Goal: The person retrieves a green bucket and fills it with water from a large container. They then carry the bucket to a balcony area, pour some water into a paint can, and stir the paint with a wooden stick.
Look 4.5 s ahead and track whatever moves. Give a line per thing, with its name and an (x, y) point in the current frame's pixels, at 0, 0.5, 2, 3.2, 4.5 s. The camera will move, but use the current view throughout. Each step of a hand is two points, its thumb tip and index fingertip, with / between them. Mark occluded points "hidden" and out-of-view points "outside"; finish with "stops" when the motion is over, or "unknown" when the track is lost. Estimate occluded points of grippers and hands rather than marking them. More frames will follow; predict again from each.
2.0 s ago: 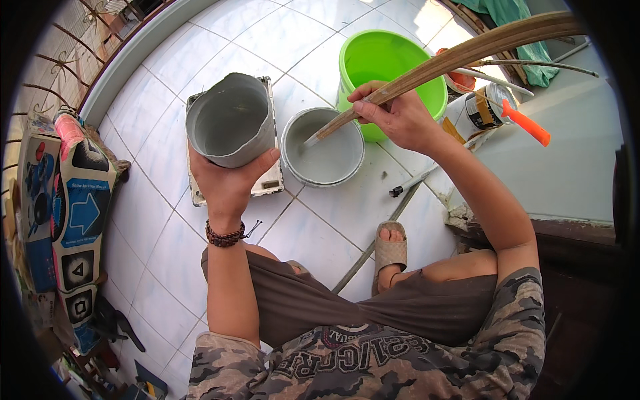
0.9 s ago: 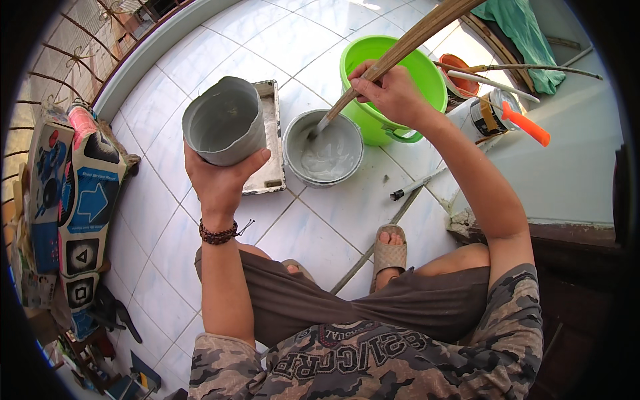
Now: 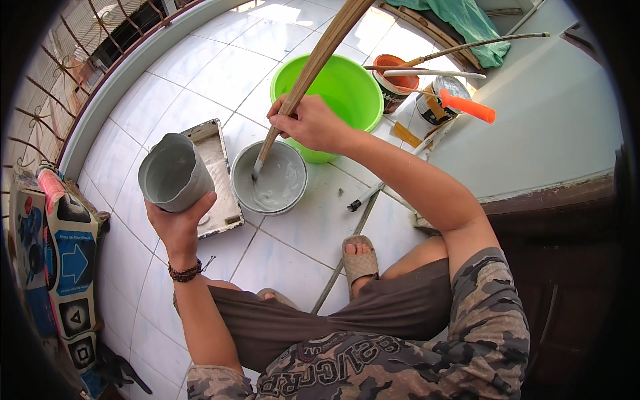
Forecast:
gray cut plastic bottle cup: (176, 173) (177, 175) (215, 143) (210, 144) (195, 167)
long wooden stirring stick: (310, 72) (307, 62) (311, 89) (314, 80) (314, 71)
left hand: (212, 193)/(169, 164) (214, 195)/(172, 164) (236, 165)/(186, 148) (230, 168)/(182, 150) (211, 190)/(174, 161)
right hand: (273, 121)/(274, 121) (276, 110)/(278, 110) (298, 102)/(298, 102) (281, 108)/(280, 108) (283, 118)/(285, 119)

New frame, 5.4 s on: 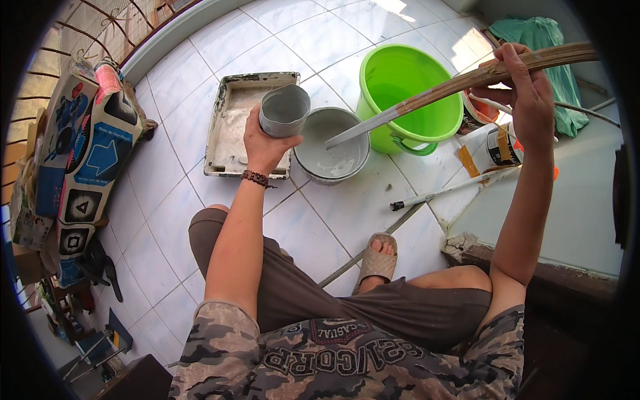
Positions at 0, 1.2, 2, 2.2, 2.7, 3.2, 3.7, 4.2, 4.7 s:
gray cut plastic bottle cup: (284, 112) (306, 119) (320, 123) (319, 122) (317, 121) (315, 121) (305, 116) (289, 115) (294, 130)
long wooden stirring stick: (470, 80) (452, 60) (448, 44) (437, 43) (448, 37) (440, 45) (476, 62) (470, 78) (417, 77)
left hand: (299, 137)/(271, 104) (307, 143)/(290, 102) (323, 148)/(302, 105) (321, 146)/(302, 105) (318, 143)/(301, 104) (314, 141)/(299, 104) (300, 136)/(288, 100) (285, 136)/(273, 100) (280, 145)/(284, 110)
right hand: (510, 50)/(496, 47) (505, 36)/(485, 29) (455, 5)/(445, 16) (452, 3)/(439, 13) (458, 6)/(443, 14) (450, 11)/(436, 18) (550, 32)/(534, 29) (533, 47)/(519, 43) (428, 50)/(429, 64)

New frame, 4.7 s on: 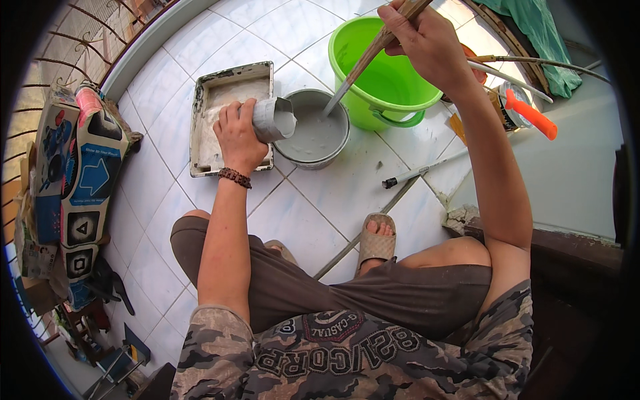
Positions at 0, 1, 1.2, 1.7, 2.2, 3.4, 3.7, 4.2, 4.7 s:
gray cut plastic bottle cup: (268, 119) (275, 100) (279, 91) (280, 83) (277, 83) (254, 113) (221, 100) (190, 99) (179, 101)
long wooden stirring stick: (380, 42) (353, 53) (348, 63) (347, 71) (344, 66) (341, 68) (321, 55) (316, 58) (313, 31)
left hand: (257, 137)/(255, 101) (251, 104)/(284, 75) (257, 91)/(294, 66) (254, 82)/(294, 57) (248, 85)/(290, 57) (258, 139)/(241, 99) (236, 128)/(213, 93) (211, 125)/(185, 96) (202, 124)/(177, 96)
right hand: (386, 11)/(392, 26) (348, 29)/(353, 36) (345, 37)/(350, 42) (342, 40)/(347, 42) (336, 45)/(343, 50) (330, 52)/(335, 51) (304, 64)/(309, 65) (299, 63)/(307, 67) (299, 52)/(308, 54)

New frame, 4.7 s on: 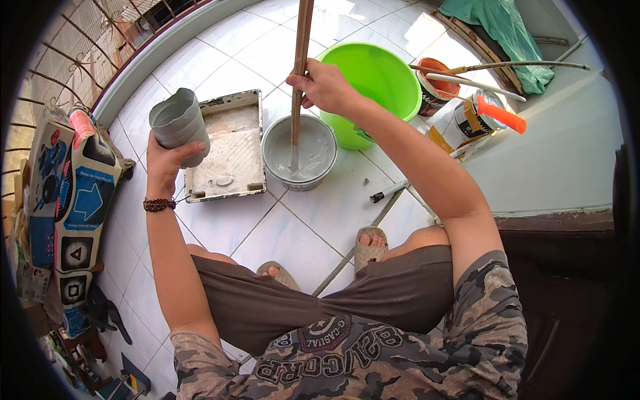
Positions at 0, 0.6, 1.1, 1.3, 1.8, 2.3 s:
gray cut plastic bottle cup: (180, 126) (186, 112) (190, 152) (216, 182) (226, 147) (226, 152)
left hand: (203, 148)/(176, 121) (207, 132)/(182, 106) (216, 169)/(187, 146) (235, 190)/(200, 169) (247, 161)/(221, 149) (232, 185)/(198, 183)
right hand: (290, 80)/(297, 81) (364, 109)/(360, 108) (380, 224)/(377, 215) (389, 218)/(387, 208) (392, 224)/(393, 216) (398, 215)/(398, 210)

